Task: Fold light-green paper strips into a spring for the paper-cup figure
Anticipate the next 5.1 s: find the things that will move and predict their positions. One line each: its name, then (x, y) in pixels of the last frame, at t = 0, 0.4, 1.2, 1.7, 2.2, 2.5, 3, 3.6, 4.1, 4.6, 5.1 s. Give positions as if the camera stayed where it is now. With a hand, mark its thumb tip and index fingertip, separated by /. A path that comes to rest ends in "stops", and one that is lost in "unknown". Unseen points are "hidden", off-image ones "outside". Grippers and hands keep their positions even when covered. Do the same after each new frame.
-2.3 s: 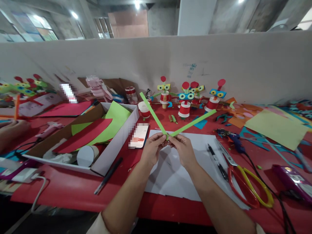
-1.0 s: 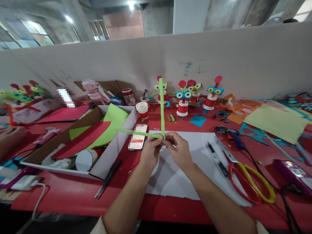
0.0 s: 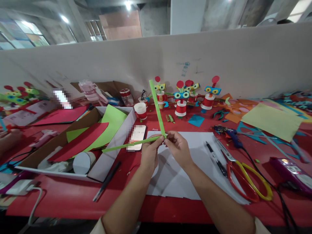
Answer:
left hand: (165, 138)/(163, 136) (165, 138)/(163, 136) (163, 136)/(164, 143) (168, 138)/(167, 140) (168, 141)/(166, 139) (166, 136)/(166, 138) (166, 137)/(166, 137) (163, 137)/(160, 136) (165, 138)/(162, 137) (165, 137)/(162, 137) (167, 139)/(164, 136)
right hand: (165, 139)/(164, 136) (166, 138)/(165, 139) (166, 136)/(165, 138) (168, 135)/(168, 138) (168, 134)/(169, 137) (168, 135)/(168, 136) (169, 134)/(169, 136) (163, 139)/(162, 136) (166, 139)/(165, 137) (167, 136)/(166, 137) (169, 135)/(168, 137)

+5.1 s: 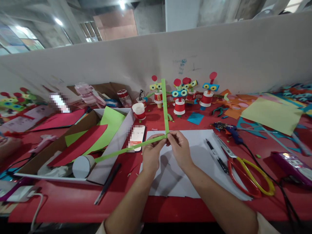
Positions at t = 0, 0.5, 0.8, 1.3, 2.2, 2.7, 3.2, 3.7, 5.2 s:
joined light-green paper strips: (167, 133) (166, 134) (164, 136) (164, 138) (162, 136) (162, 137) (162, 136) (160, 137) (163, 135)
left hand: (167, 139)/(163, 136) (165, 140)/(162, 134) (164, 139)/(160, 135) (165, 139)/(161, 137) (163, 137)/(161, 134) stops
right hand: (168, 134)/(167, 137) (166, 135)/(167, 137) (164, 137)/(166, 139) (163, 139)/(165, 139) (163, 137)/(161, 139) (163, 136)/(164, 138) (164, 136)/(164, 139) (170, 131)/(168, 136) (165, 140)/(163, 142)

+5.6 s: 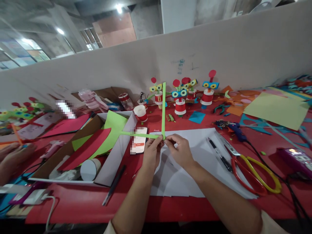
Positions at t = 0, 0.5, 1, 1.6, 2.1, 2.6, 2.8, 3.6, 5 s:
joined light-green paper strips: (163, 135) (164, 134) (170, 132) (171, 131) (170, 133) (169, 133) stops
left hand: (163, 136)/(160, 140) (163, 136)/(161, 138) (171, 134)/(168, 137) (171, 133)/(170, 135) (169, 135)/(167, 139) (168, 134)/(165, 139) (168, 134)/(165, 139) (168, 134)/(164, 138) (168, 134)/(166, 134)
right hand: (166, 140)/(164, 144) (165, 138)/(165, 134) (170, 136)/(170, 138) (171, 135)/(171, 135) (171, 137)/(172, 139) (168, 136)/(167, 135) stops

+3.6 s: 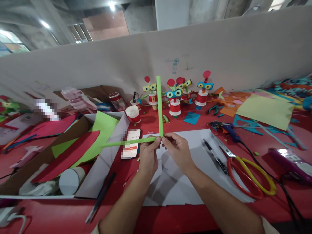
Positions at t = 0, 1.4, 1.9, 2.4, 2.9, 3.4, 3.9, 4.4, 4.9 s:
left hand: (162, 137)/(159, 142) (162, 137)/(161, 137) (158, 133)/(160, 135) (164, 138)/(162, 136) (166, 138)/(164, 138) (160, 137)/(158, 138) (161, 138)/(159, 139) (162, 137)/(161, 140) (167, 138)/(166, 141)
right hand: (163, 139)/(161, 139) (163, 139)/(160, 139) (164, 137)/(164, 140) (163, 138)/(164, 139) (167, 138)/(165, 140) (161, 141)/(162, 143) (163, 140)/(167, 149) (161, 141)/(161, 146) (165, 136)/(166, 140)

